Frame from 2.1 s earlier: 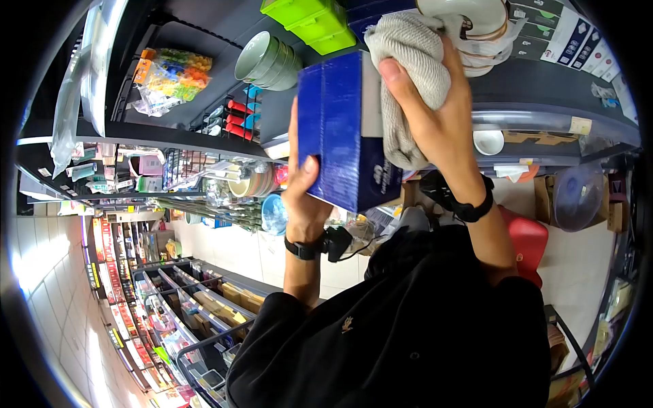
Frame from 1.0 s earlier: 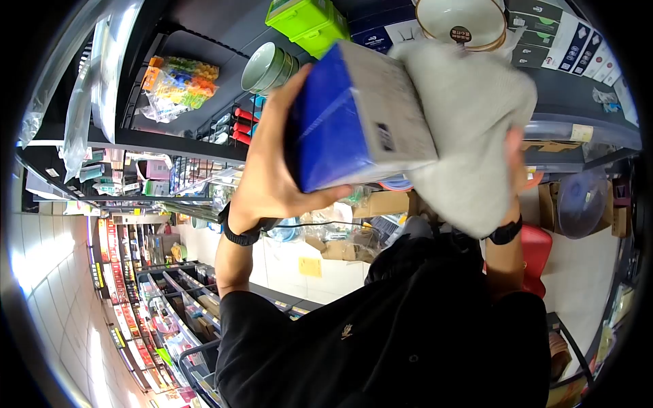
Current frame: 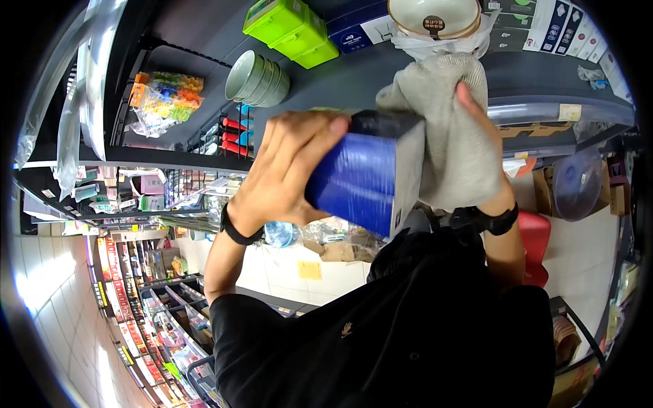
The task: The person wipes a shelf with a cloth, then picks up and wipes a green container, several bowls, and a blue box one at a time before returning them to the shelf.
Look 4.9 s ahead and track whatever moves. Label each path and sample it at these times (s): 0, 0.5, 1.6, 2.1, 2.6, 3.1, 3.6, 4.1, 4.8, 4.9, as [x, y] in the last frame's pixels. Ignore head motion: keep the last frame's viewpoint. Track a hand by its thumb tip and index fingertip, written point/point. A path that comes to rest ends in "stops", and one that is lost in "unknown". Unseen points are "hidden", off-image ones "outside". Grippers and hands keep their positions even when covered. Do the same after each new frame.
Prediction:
grey cleaning cloth: [449, 128] [435, 152] [394, 109] [401, 148] [402, 164] [456, 142] [546, 166] [542, 175] [548, 193] [545, 193]
blue and white box: [365, 171] [366, 185] [331, 169] [326, 148] [340, 129] [319, 108] [318, 89] [267, 136] stops
left hand: [339, 199]/[341, 116] [327, 188]/[376, 145] [308, 176]/[330, 148] [301, 156]/[318, 132] [360, 154]/[297, 94] [330, 157]/[281, 73] [323, 110]/[310, 56] [373, 29]/outside [374, 39]/[351, 22] [377, 37]/[352, 22]
right hand: [454, 85]/[420, 82] [423, 147]/[396, 118] [365, 115]/[376, 69] [379, 156]/[379, 103] [392, 176]/[392, 104] [493, 117]/[463, 85] [585, 159]/[564, 128] [583, 172]/[564, 136] [586, 192]/[571, 157] [584, 190]/[566, 156]

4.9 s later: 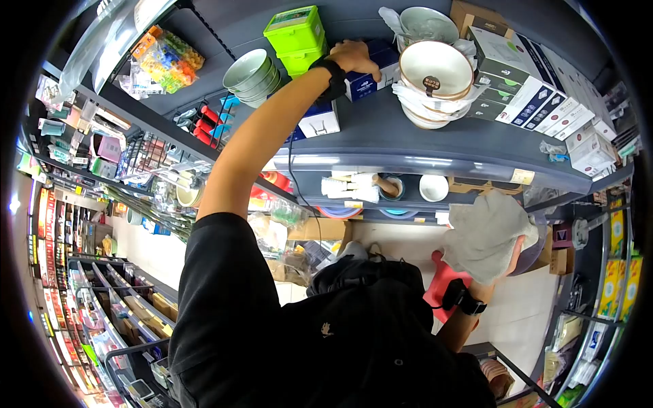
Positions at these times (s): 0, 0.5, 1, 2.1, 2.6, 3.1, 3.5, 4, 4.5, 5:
grey cleaning cloth: [488, 236] [468, 225] [336, 166] [282, 221] [263, 215] [300, 201] [352, 245] [336, 230] [354, 195] [267, 221]
blue and white box: [371, 71] [345, 63] [243, 152] [218, 230] [203, 244] [232, 246] [248, 216] [224, 246] [241, 244] [233, 232]
left hand: [377, 79]/[360, 58] [355, 68]/[327, 49] [269, 148]/[287, 133] [248, 238]/[268, 190] [260, 268]/[245, 206] [279, 266]/[275, 206] [312, 241]/[247, 171] [259, 215]/[291, 203] [257, 231]/[294, 202] [261, 208]/[292, 199]
right hand: [524, 236]/[512, 208] [506, 220]/[488, 192] [311, 173]/[339, 110] [260, 230]/[284, 168] [252, 245]/[251, 175] [274, 195]/[290, 162] [364, 200]/[346, 178] [320, 239]/[338, 195] [343, 172]/[337, 160] [262, 257]/[246, 199]

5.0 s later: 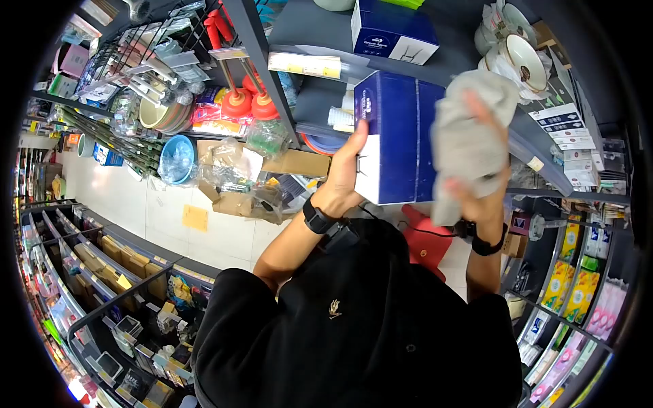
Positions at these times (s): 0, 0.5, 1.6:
grey cleaning cloth: [469, 138] [430, 117] [431, 166]
blue and white box: [398, 138] [389, 154] [383, 124]
left hand: [370, 117]/[397, 116] [371, 129]/[388, 123] [358, 108]/[386, 100]
right hand: [411, 183]/[433, 99] [400, 154]/[417, 91] [412, 194]/[416, 151]

